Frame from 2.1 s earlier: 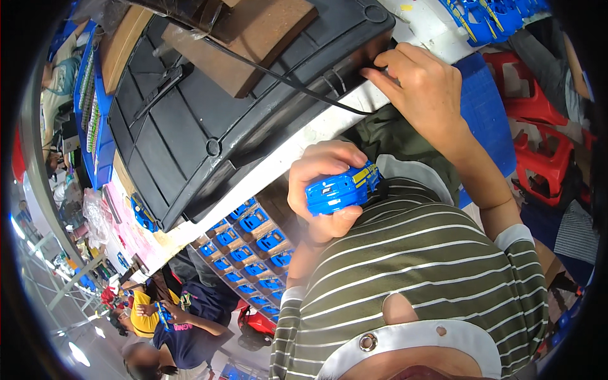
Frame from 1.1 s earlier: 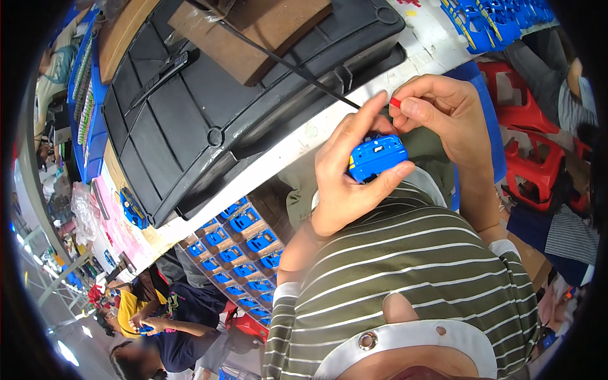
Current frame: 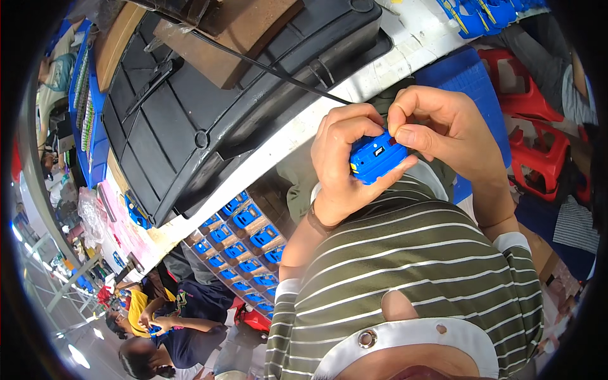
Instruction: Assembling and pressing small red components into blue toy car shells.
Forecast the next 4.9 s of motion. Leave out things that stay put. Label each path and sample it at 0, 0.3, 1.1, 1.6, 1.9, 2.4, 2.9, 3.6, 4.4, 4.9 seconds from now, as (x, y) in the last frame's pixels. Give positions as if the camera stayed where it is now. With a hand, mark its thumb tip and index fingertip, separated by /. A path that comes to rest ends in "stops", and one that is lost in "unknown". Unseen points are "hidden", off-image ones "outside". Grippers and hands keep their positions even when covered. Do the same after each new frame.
blue toy car shell: (378, 158) (377, 161) (379, 163) (370, 167) (371, 164) (356, 144) (388, 95) (350, 16) (347, 34) (347, 36)
left hand: (412, 157)/(376, 128) (413, 160)/(375, 130) (418, 169)/(379, 131) (415, 175)/(378, 139) (418, 171)/(376, 144) (353, 126)/(321, 108) (263, 77)/(296, 33) (201, 36)/(275, 12) (182, 38)/(266, 16) (175, 36)/(266, 12)
right hand: (397, 132)/(397, 130) (395, 141)/(399, 130) (394, 141)/(401, 134) (411, 146)/(402, 112) (359, 170)/(374, 112) (362, 164)/(395, 142) (401, 154)/(457, 66) (358, 94)/outside (356, 115)/outside (349, 113)/outside

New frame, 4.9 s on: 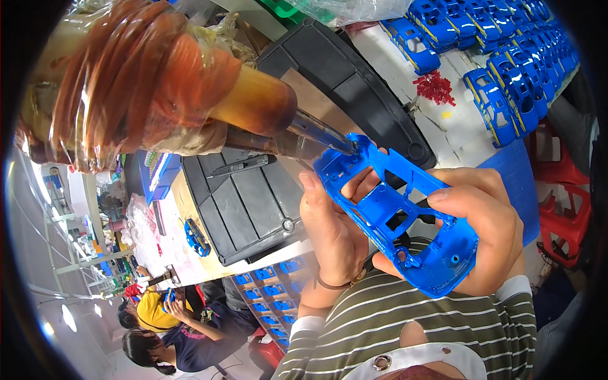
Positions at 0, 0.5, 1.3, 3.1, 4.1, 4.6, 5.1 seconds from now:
blue toy car shell: (397, 214) (398, 217) (397, 216) (399, 204) (402, 284) (344, 299) (179, 283)
left hand: (292, 176)/(349, 149) (292, 172)/(349, 146) (292, 178)/(348, 146) (310, 163)/(353, 137) (342, 215)/(391, 184) (304, 227)/(370, 239) (193, 290)/(182, 288)
right hand: (389, 251)/(440, 192) (380, 260)/(440, 197) (387, 277)/(436, 204) (397, 245)/(427, 179) (404, 296)/(431, 278) (400, 299)/(408, 307) (411, 283)/(406, 267)

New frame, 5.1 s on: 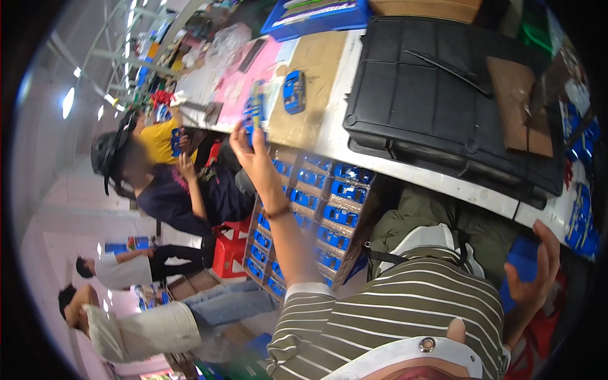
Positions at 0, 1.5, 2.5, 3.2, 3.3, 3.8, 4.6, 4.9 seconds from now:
blue toy car shell: (254, 114) (419, 112) (419, 112) hidden hidden hidden hidden hidden
blue toy car shell: hidden (497, 226) (493, 232) (500, 226) (505, 228) (501, 238) (500, 238) (499, 228)
small red plastic piece: hidden hidden (566, 172) (568, 206) (565, 214) (545, 239) (539, 236) hidden
left hand: (260, 134)/(244, 124) (533, 251)/(539, 223) (523, 255)/(535, 230) (535, 256)/(544, 219) (537, 267)/(545, 217) (536, 259)/(543, 217) (533, 262)/(545, 226) (540, 241)/(544, 219)
right hand: (507, 264)/(536, 236) (564, 205)/(566, 196) (572, 172)/(570, 167) (572, 212)/(572, 202) (569, 218)/(568, 209) (549, 240)/(546, 234) (550, 249)/(552, 230) (495, 248)/(535, 220)

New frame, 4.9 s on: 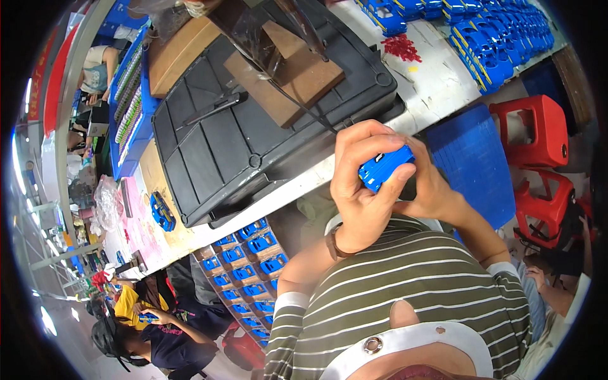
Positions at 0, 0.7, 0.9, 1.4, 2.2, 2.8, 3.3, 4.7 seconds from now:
blue toy car shell: (386, 168) (382, 122) (377, 115) (379, 114) (378, 127) (379, 122) (381, 124) (378, 118)
left hand: (410, 166)/(392, 143) (296, 93)/(344, 76) (281, 88)/(330, 68) (270, 82)/(328, 59) (270, 79)/(329, 63) (265, 72)/(329, 54) (272, 77)/(333, 66) (274, 76)/(333, 66)
right hand: (388, 197)/(399, 140) (384, 160)/(420, 75) (373, 153)/(410, 57) (384, 171)/(407, 59) (391, 190)/(403, 81) (391, 177)/(406, 53) (391, 181)/(401, 49) (367, 155)/(380, 50)

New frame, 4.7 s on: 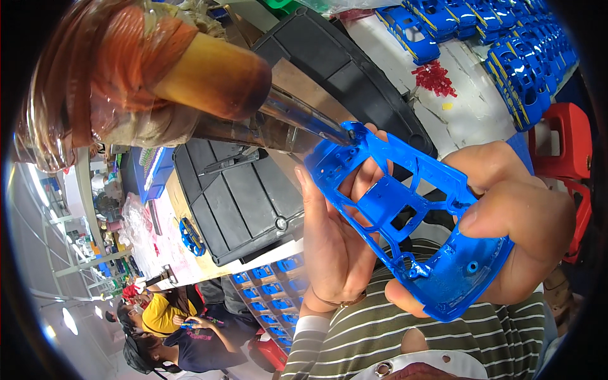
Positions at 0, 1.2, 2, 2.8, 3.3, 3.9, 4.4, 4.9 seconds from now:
blue toy car shell: (407, 218) (426, 223) (191, 259) stops
blue toy car shell: hidden hidden hidden (530, 90) (423, 237) (402, 240) (413, 231) (412, 228)
small red plastic piece: hidden hidden hidden hidden hidden hidden (457, 92) (460, 119)
left hand: (293, 158)/(361, 129) (318, 193)/(401, 197) (192, 260)/(189, 259) (223, 318)/(217, 299) (422, 247)/(421, 197) (434, 244)/(423, 218) (443, 237)/(437, 209) (440, 234)/(436, 205)
right hand: (383, 293)/(416, 241) (431, 285)/(469, 250) (450, 245)/(460, 227) (532, 112)/(541, 101) (458, 227)/(447, 206) (453, 76)/(452, 72) (464, 93)/(458, 82) (466, 123)/(464, 111)

